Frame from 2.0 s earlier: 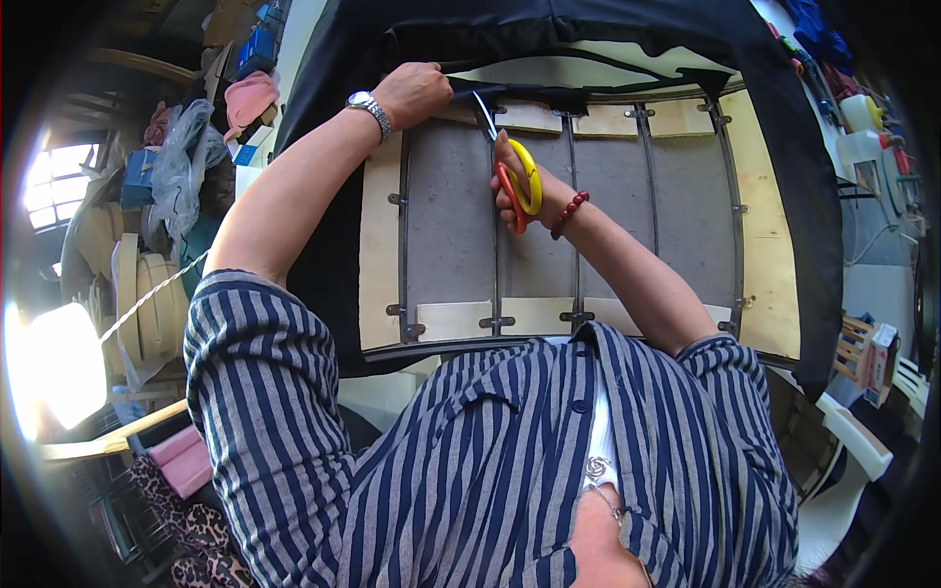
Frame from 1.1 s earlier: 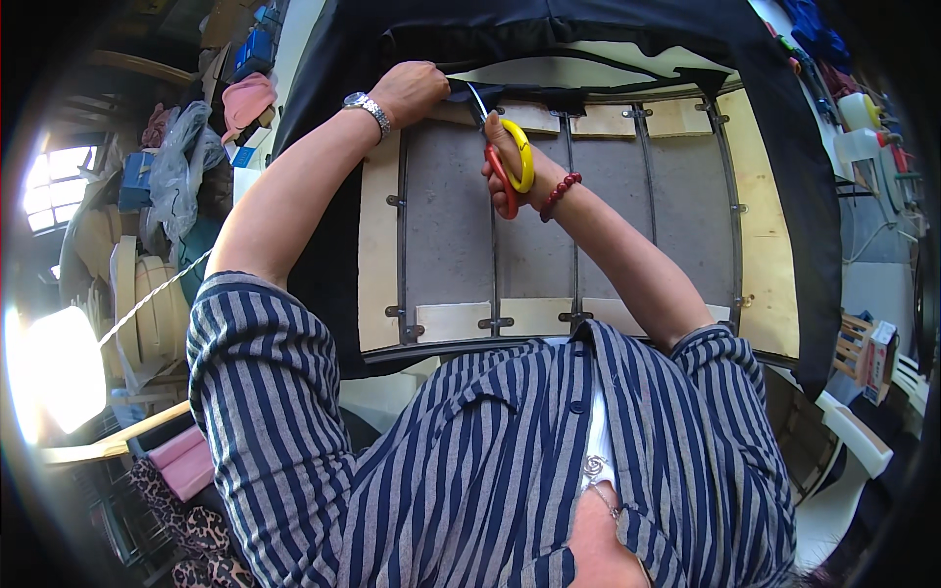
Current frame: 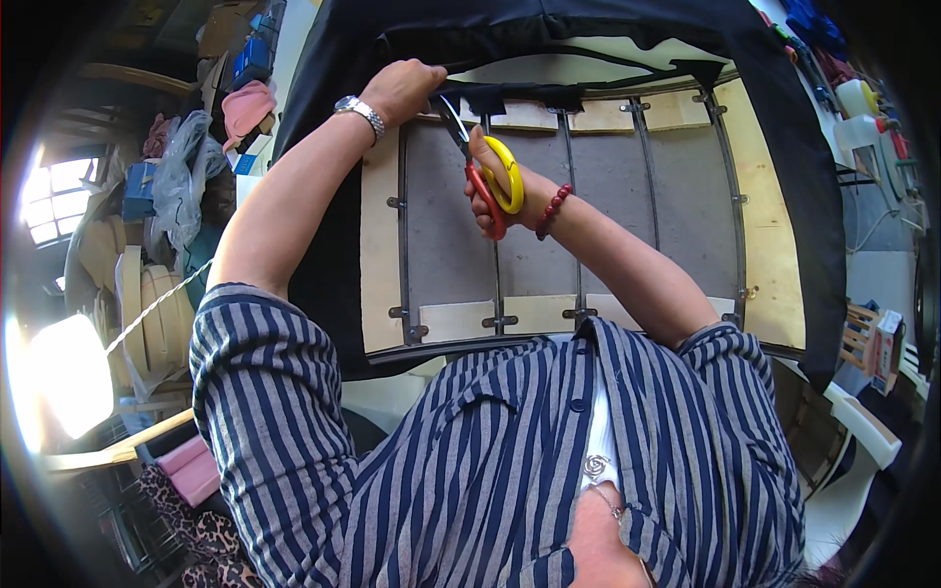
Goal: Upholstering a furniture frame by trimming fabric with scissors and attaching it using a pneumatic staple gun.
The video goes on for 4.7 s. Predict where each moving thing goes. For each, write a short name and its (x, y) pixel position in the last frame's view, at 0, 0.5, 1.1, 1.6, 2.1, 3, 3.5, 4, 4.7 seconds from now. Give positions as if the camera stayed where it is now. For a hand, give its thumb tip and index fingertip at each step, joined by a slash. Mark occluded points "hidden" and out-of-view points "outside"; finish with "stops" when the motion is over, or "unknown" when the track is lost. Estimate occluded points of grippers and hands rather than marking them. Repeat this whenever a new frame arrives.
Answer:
red and yellow handled scissors: (479, 165) (482, 165) (470, 160) (461, 153) (504, 153) (817, 159) (806, 143) hidden hidden
black upholstery fabric cover: (541, 19) (543, 19) (542, 21) (538, 24) (548, 13) (557, 3) (551, 5) (541, 7) (538, 6)
left hand: (422, 100)/(429, 85) (415, 91)/(419, 90) (419, 90)/(413, 94) (420, 91)/(416, 93) (421, 83)/(420, 88) (397, 101)/(394, 104) (421, 78)/(403, 74) (401, 72)/(396, 74) (345, 88)/(341, 25)
right hand: (476, 130)/(472, 192) (479, 131)/(471, 192) (472, 121)/(458, 185) (449, 127)/(452, 178) (501, 116)/(495, 174) (811, 152)/(813, 174) (811, 119)/(811, 117) (757, 61)/(752, 53) (699, 109)/(697, 89)

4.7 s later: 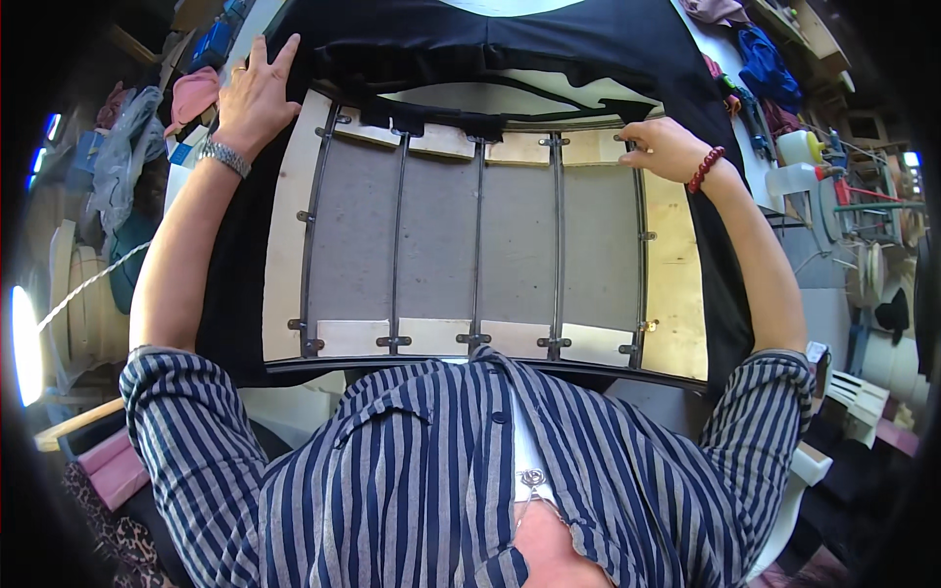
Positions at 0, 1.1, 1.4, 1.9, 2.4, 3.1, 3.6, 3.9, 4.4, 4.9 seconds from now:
black upholstery fabric cover: (488, 40) (487, 66) (480, 68) (484, 62) (472, 47) (480, 36) stops
left hand: (285, 98)/(296, 32) (401, 44)/(398, 22) (311, 31)/(278, 23) (295, 49)/(267, 38) (290, 50)/(262, 40) (531, 130)/(500, 122) (520, 127)/(521, 121) (514, 136)/(521, 130) (521, 150)/(525, 144) (518, 161)/(526, 151)
right hand: (626, 158)/(628, 138) (734, 106)/(762, 110) (734, 215)/(764, 212) (740, 233)/(769, 233) (734, 220)/(767, 223) (547, 108)/(560, 105) (562, 122)/(558, 110) (559, 130)/(547, 121) (554, 143)/(550, 137) (556, 147)/(549, 144)

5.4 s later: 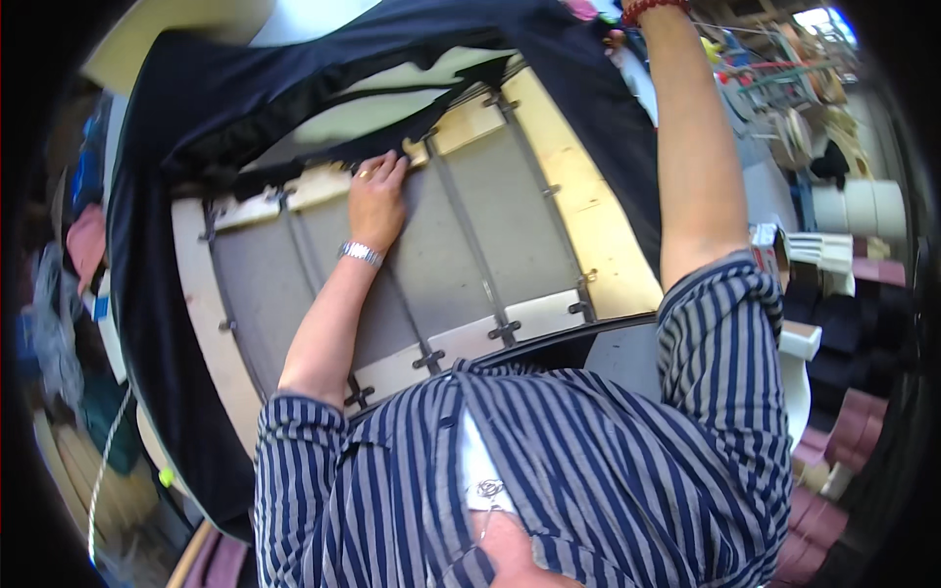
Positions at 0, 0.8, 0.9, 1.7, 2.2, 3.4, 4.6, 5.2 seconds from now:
blue pneumatic staple gun: hidden (564, 46) (561, 46) outside (447, 137) (439, 152) (420, 146) (427, 147)
black upholstery fabric cover: (346, 62) (360, 44) (345, 49) (321, 72) (331, 66) (329, 73) stops
left hand: (393, 183)/(403, 159) (384, 194)/(395, 172) (383, 195)/(394, 172) (393, 179)/(401, 161) (409, 172)/(415, 161) (398, 181)/(406, 169) (352, 156)/(350, 147) (351, 159)/(355, 154)
right hand: outside (559, 74)/(568, 53) (556, 71)/(564, 53) outside (442, 154)/(449, 150) (442, 171)/(449, 171) (417, 167)/(423, 160) (424, 171)/(428, 161)

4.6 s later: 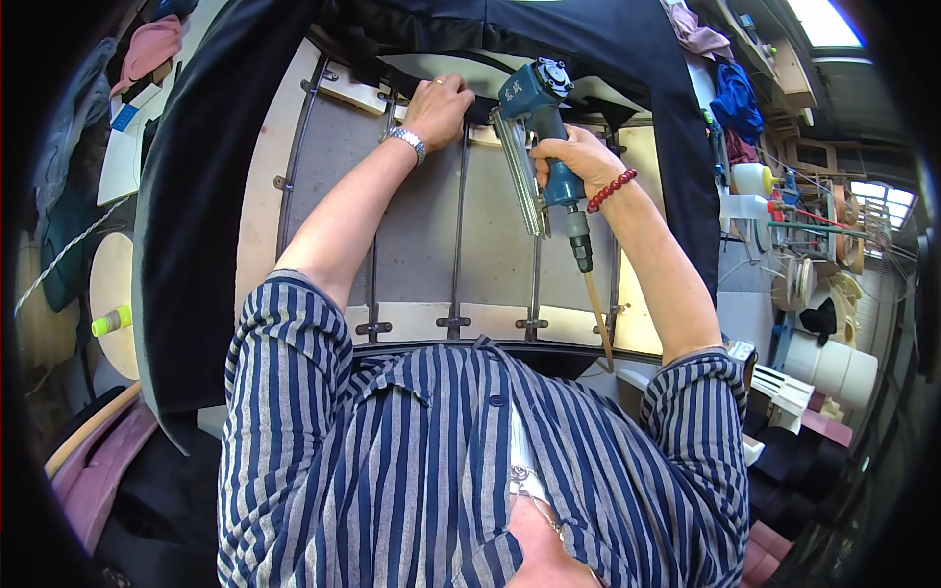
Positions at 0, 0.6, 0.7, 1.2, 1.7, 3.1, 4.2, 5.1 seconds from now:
blue pneumatic staple gun: (544, 135) (547, 140) (546, 140) (540, 141) (530, 141) (526, 130) (507, 128) (507, 124)
left hand: (461, 110)/(464, 102) (459, 113)/(465, 111) (462, 109)/(468, 108) (461, 127)/(466, 132) (461, 131)/(468, 133) (452, 130)/(448, 118) (444, 128)/(439, 127) (446, 128)/(437, 124)
right hand: (533, 151)/(538, 148) (535, 157)/(539, 151) (535, 157)/(539, 153) (530, 159)/(535, 155) (520, 163)/(524, 157) (514, 147)/(518, 142) (500, 148)/(505, 143) (495, 143)/(501, 147)

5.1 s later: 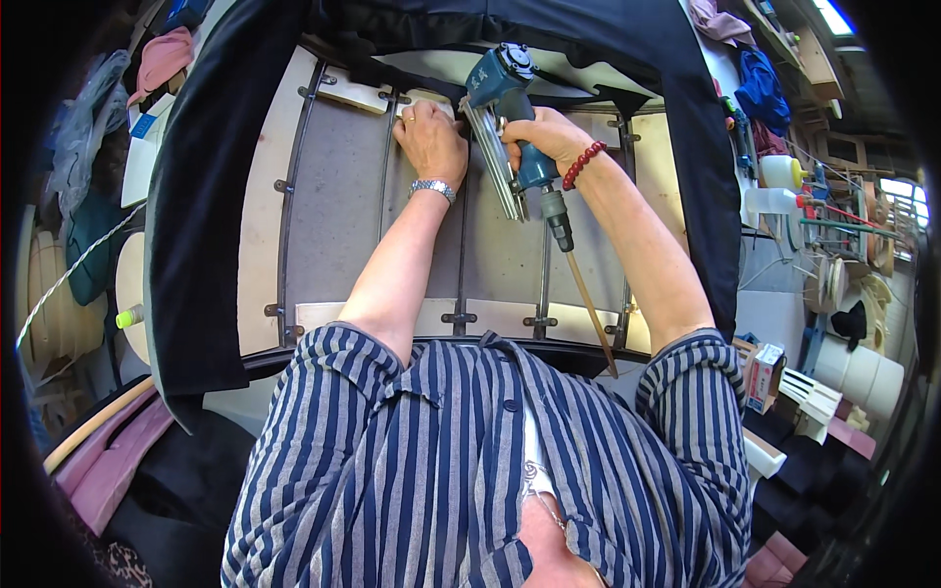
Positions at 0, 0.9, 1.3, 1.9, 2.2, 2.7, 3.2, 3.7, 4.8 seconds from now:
blue pneumatic staple gun: (513, 118) (535, 124) (531, 127) (518, 128) (504, 123) (494, 123) (491, 123) (487, 114) (477, 118)
left hand: (455, 123)/(447, 120) (426, 76)/(425, 72) (439, 89)/(440, 82) (430, 114)/(434, 116) (433, 116)/(440, 117) (435, 131)/(439, 123) (437, 132)/(439, 128) (437, 137)/(438, 131) (390, 95)/(392, 91)
right hand: (502, 137)/(508, 142) (522, 141)/(526, 139) (517, 146)/(520, 143) (505, 150)/(508, 145) (491, 148)/(493, 138) (481, 144)/(485, 138) (480, 145)/(485, 146) (478, 135)/(481, 131) (467, 140)/(471, 145)

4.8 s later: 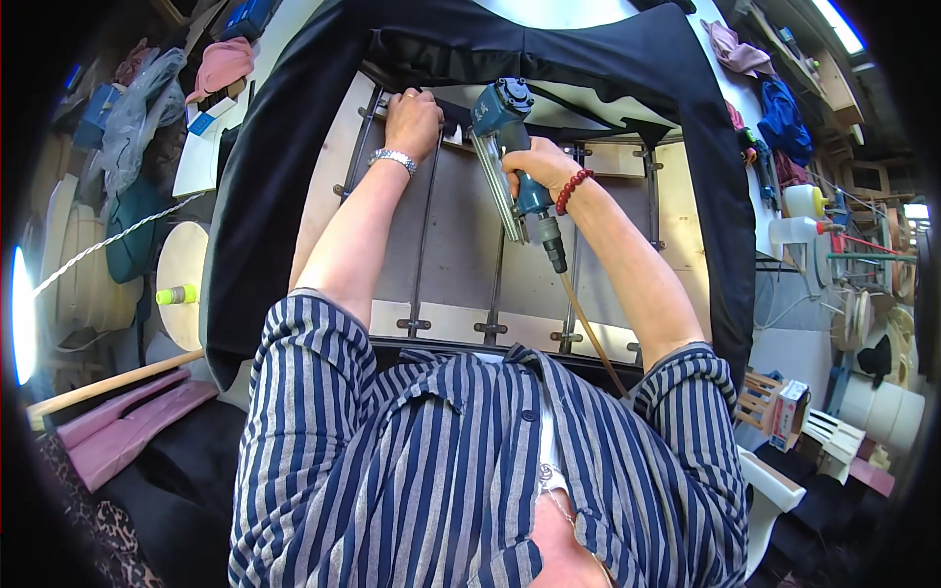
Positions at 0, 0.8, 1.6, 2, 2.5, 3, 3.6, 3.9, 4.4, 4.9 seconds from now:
blue pneumatic staple gun: (512, 147) (509, 148) (497, 145) (510, 152) (495, 131) (483, 130) (486, 131) (487, 134) stops
left hand: (435, 123)/(437, 120) (442, 128)/(443, 132) (440, 131)/(443, 133) (440, 129)/(439, 130) (436, 130)/(436, 133) (430, 140)/(433, 138) (434, 132)/(422, 135) stops
right hand: (503, 167)/(506, 171) (501, 169)/(503, 164) (489, 166)/(494, 169) (501, 172)/(503, 166) (484, 152)/(487, 149) (475, 151)/(476, 149) (476, 151)/(478, 150) (478, 151)/(481, 150) (485, 158)/(488, 154) (480, 163)/(483, 159)

